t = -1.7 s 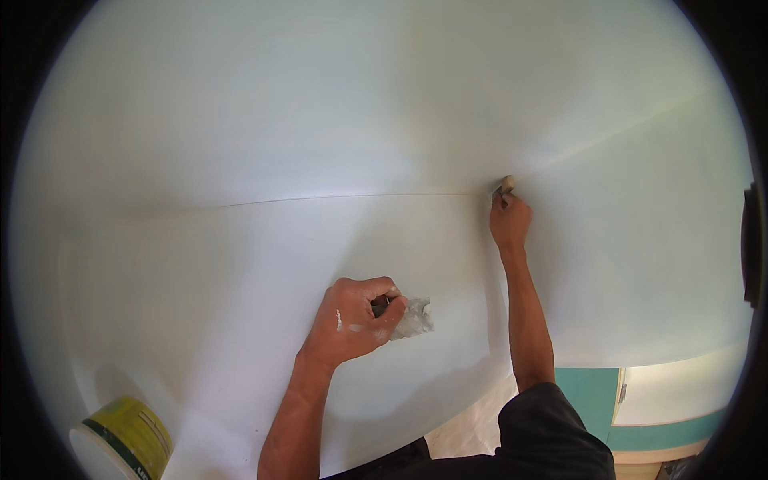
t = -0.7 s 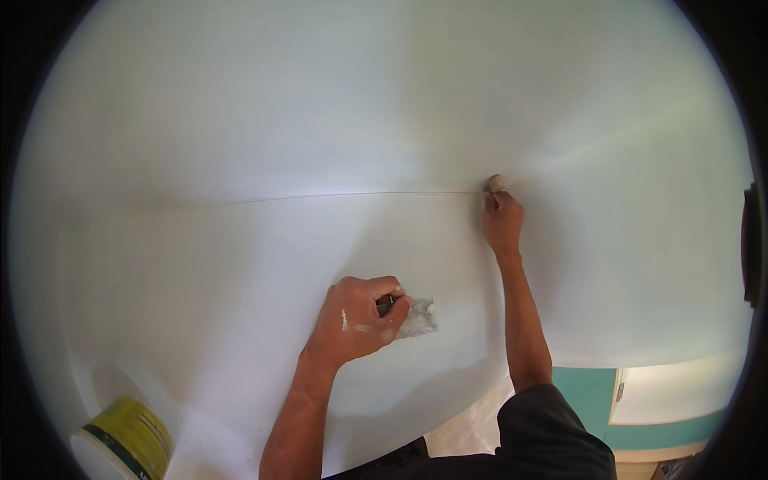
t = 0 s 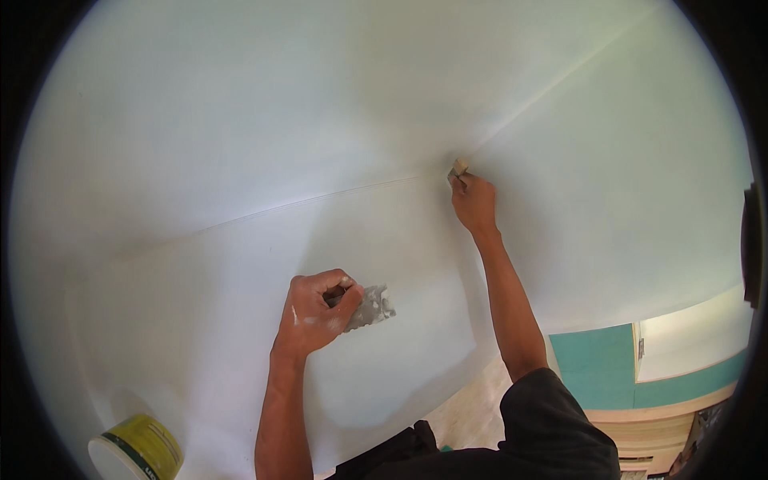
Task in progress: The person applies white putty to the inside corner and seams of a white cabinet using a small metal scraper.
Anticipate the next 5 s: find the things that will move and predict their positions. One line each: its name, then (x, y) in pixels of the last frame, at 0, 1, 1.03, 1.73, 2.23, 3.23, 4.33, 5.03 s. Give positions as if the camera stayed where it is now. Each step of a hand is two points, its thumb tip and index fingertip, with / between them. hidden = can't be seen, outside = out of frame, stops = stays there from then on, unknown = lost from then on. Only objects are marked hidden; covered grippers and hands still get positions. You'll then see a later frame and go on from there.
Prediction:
narrow metal scraper with wooden grip: (457, 170) (472, 165) (472, 165) (431, 170) (465, 242) (402, 290) (451, 276) (433, 278)
wide putty-covered metal scraper: (366, 306) (368, 306) (367, 306) (369, 307) (366, 300) (357, 311) (355, 300) (356, 282)
left hand: (357, 288)/(349, 301) (356, 290)/(352, 300) (357, 290)/(353, 300) (358, 291)/(355, 299) (355, 280)/(355, 290) (357, 277)/(357, 296) (346, 277)/(348, 295) (341, 276)/(348, 267)
right hand: (455, 178)/(460, 189) (466, 170)/(470, 182) (464, 171)/(468, 183) (433, 179)/(434, 181) (449, 240)/(454, 245) (422, 295)/(412, 286) (460, 276)/(448, 268) (428, 270)/(423, 277)

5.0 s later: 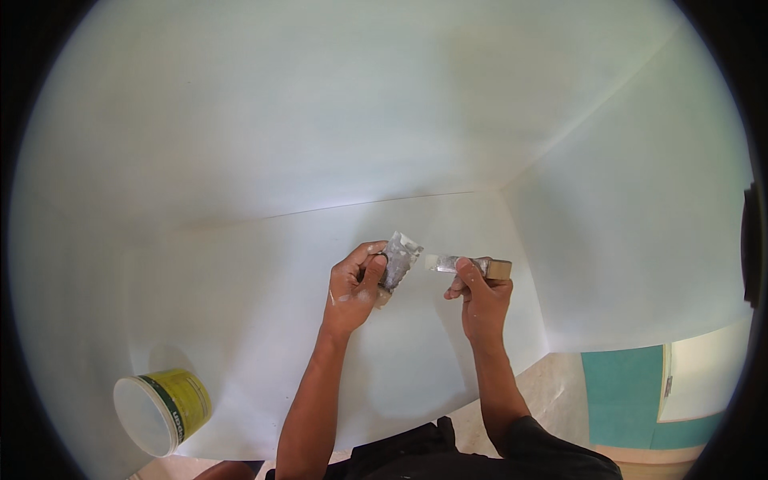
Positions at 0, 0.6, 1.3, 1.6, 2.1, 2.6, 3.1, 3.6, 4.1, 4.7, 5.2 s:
narrow metal scraper with wooden grip: (469, 266) (453, 253) (475, 274) (474, 286) (479, 280) (506, 265) (496, 208) (513, 192) (498, 193) (507, 188) (468, 190)
wide putty-covered metal scraper: (396, 264) (394, 266) (396, 279) (396, 285) (397, 283) (392, 282) (393, 280) (397, 279) (398, 280) stops
left hand: (382, 256)/(389, 249) (384, 255)/(390, 253) (387, 262)/(396, 263) (390, 263)/(400, 266) (391, 262)/(400, 264) (384, 264)/(391, 265) (383, 265)/(390, 266) (385, 265)/(393, 267) stops
right hand: (465, 257)/(460, 264) (448, 244)/(442, 254) (454, 275)/(454, 259) (455, 287)/(450, 277) (474, 286)/(455, 269) (487, 270)/(477, 257) (494, 207)/(494, 201) (504, 192)/(510, 201) (488, 201)/(496, 210) (503, 195)/(506, 199) (468, 201)/(470, 202)

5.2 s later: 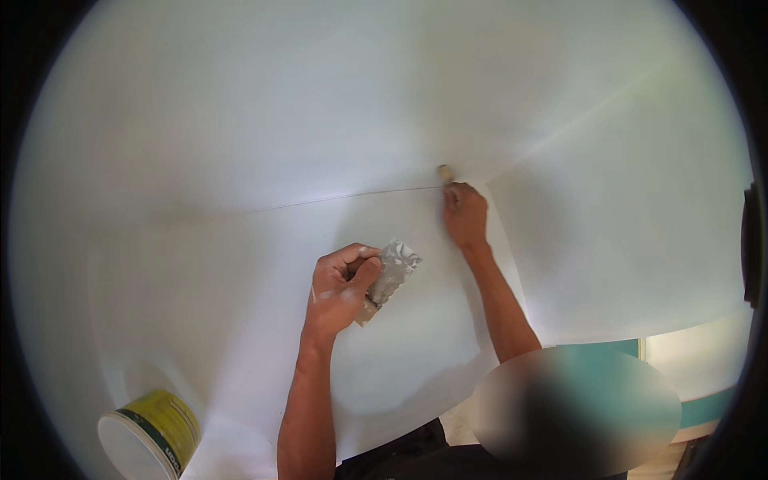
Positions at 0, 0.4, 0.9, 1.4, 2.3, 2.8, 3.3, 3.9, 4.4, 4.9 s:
narrow metal scraper with wooden grip: (446, 179) (418, 186) (472, 197) (396, 193) (444, 192) (473, 196) (482, 185) (391, 201) (503, 224) (482, 185)
wide putty-covered metal scraper: (389, 277) (365, 278) (369, 276) (367, 276) (365, 274) (371, 276) (374, 273) (363, 272) stops
left hand: (375, 258)/(382, 262) (354, 258)/(365, 256) (357, 256)/(368, 254) (356, 255)/(368, 252) (356, 255)/(366, 252) (359, 257)/(369, 254) (363, 256)/(373, 253) (353, 254)/(363, 251) stops
right hand: (446, 190)/(448, 191) (413, 202)/(419, 209) (470, 199)/(472, 206) (408, 207)/(408, 208) (445, 205)/(449, 210) (466, 200)/(470, 205) (479, 192)/(482, 200) (402, 212)/(398, 205) (493, 225)/(493, 226) (483, 198)/(481, 197)

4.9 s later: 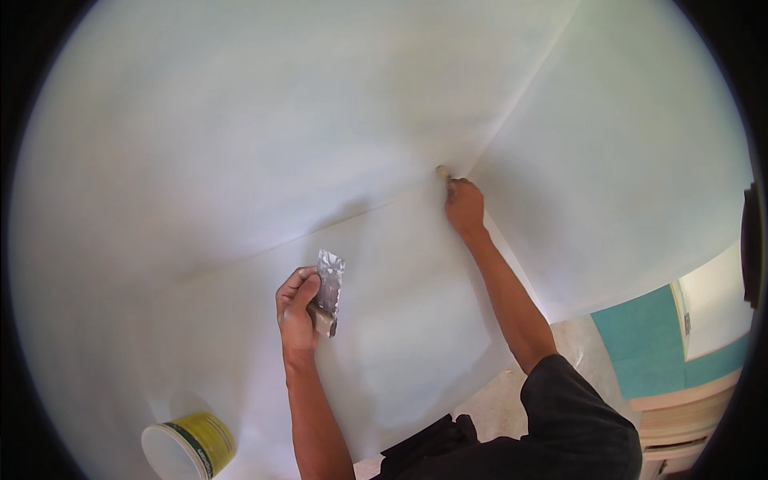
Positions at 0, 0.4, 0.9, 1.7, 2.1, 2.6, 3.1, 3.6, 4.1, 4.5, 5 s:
narrow metal scraper with wooden grip: (446, 178) (348, 205) (408, 240) (415, 238) (367, 243) (372, 262) (382, 208) (346, 260) (332, 285) (365, 248) (270, 186)
wide putty-covered metal scraper: (326, 290) (322, 291) (345, 300) (342, 295) (332, 296) (336, 297) (317, 295) (305, 331) (310, 336) (287, 334) (290, 333)
left hand: (314, 274)/(322, 271) (312, 276)/(321, 272) (342, 282)/(349, 285) (331, 276)/(338, 281) (324, 281)/(332, 282) (324, 280)/(332, 280) (302, 279)/(310, 282) (294, 316)/(301, 316) (299, 321)/(304, 321) (275, 318)/(282, 320) (274, 320)/(282, 326)
right hand: (451, 190)/(450, 189) (359, 217)/(361, 217) (388, 246)/(390, 246) (420, 235)/(414, 234) (386, 242)/(372, 234) (380, 264)/(374, 258) (392, 206)/(383, 219) (352, 265)/(336, 260) (347, 280)/(330, 287) (364, 248)/(350, 248) (292, 183)/(274, 182)

